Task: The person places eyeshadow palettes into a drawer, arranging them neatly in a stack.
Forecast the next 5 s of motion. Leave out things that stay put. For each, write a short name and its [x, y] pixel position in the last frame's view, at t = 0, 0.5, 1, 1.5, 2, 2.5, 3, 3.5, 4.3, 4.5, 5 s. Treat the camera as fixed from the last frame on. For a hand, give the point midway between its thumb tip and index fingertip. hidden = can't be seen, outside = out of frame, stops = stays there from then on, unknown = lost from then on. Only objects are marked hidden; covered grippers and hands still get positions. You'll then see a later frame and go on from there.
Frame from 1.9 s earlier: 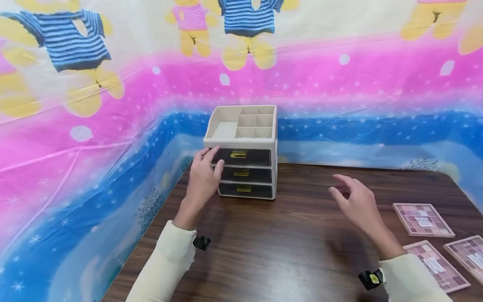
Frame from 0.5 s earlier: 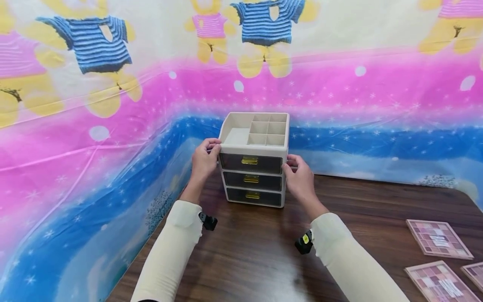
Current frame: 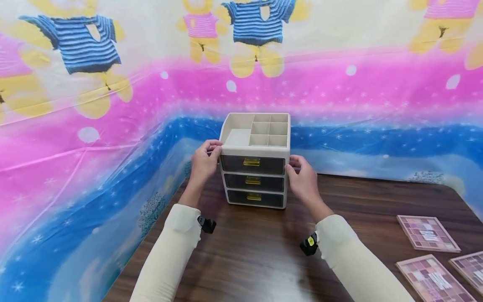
cream cosmetic drawer organizer: [256, 160] [274, 161] [297, 162] [318, 163] [335, 163] stops
translucent drawer with gold handle: [253, 164] [272, 165] [295, 167] [317, 168] [334, 169] [335, 169] [335, 169] [335, 170] [337, 181] [337, 184] [339, 195]
left hand: [218, 145] [237, 146] [258, 147] [280, 147] [295, 148] stops
right hand: [282, 159] [301, 161] [325, 162] [349, 164] [366, 165] [357, 168] [323, 167] [324, 164] [327, 175] [327, 179] [328, 192]

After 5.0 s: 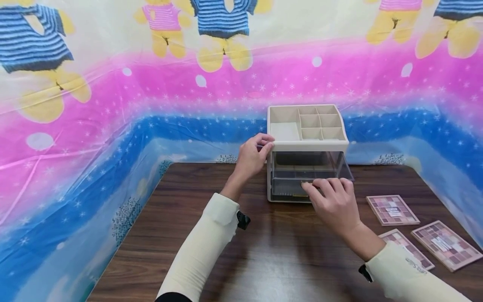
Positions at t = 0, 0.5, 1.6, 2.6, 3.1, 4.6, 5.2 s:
pink eyeshadow palette: [406, 250] [406, 250] [396, 251] [393, 239] [393, 195] [311, 174] [311, 176]
right hand: [299, 182] [309, 188] [374, 245] [371, 227] [374, 191] [313, 169] [345, 152]

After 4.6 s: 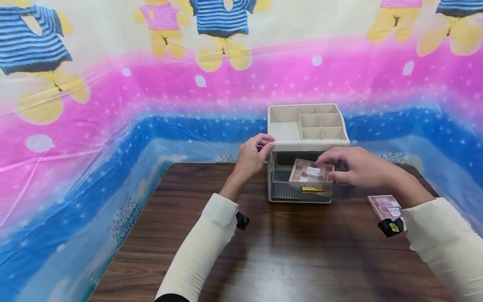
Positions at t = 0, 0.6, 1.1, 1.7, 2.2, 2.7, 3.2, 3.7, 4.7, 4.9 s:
pink eyeshadow palette: [392, 210] [392, 210] [392, 210] [393, 209] [393, 210] [394, 204] [389, 191] [389, 174] [318, 173] [318, 172]
right hand: [313, 169] [346, 152] [367, 181] [374, 201] [375, 203] [379, 198] [372, 184] [371, 169] [310, 173] [309, 171]

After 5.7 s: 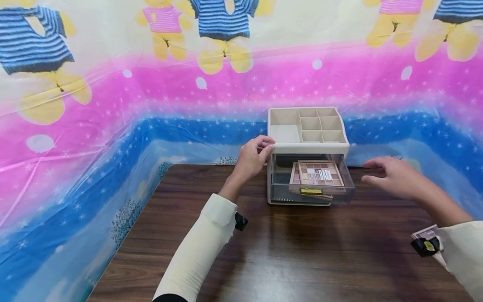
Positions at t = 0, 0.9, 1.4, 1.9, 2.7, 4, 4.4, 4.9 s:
pink eyeshadow palette: [436, 244] [436, 244] [440, 246] [443, 247] [407, 210] [315, 172] [311, 173] [312, 168]
right hand: [350, 170] [397, 207] unknown

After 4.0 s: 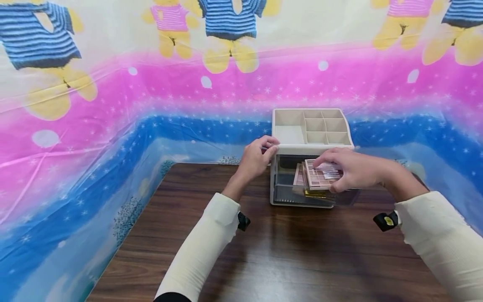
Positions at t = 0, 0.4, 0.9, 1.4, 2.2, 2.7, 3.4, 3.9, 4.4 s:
translucent drawer with gold handle: [315, 191] [315, 191] [315, 191] [315, 190] [314, 185] [314, 174] [312, 164] stops
right hand: [312, 176] [313, 172] [317, 178] [305, 191] [304, 183] [302, 171] [300, 159] [307, 164] unknown

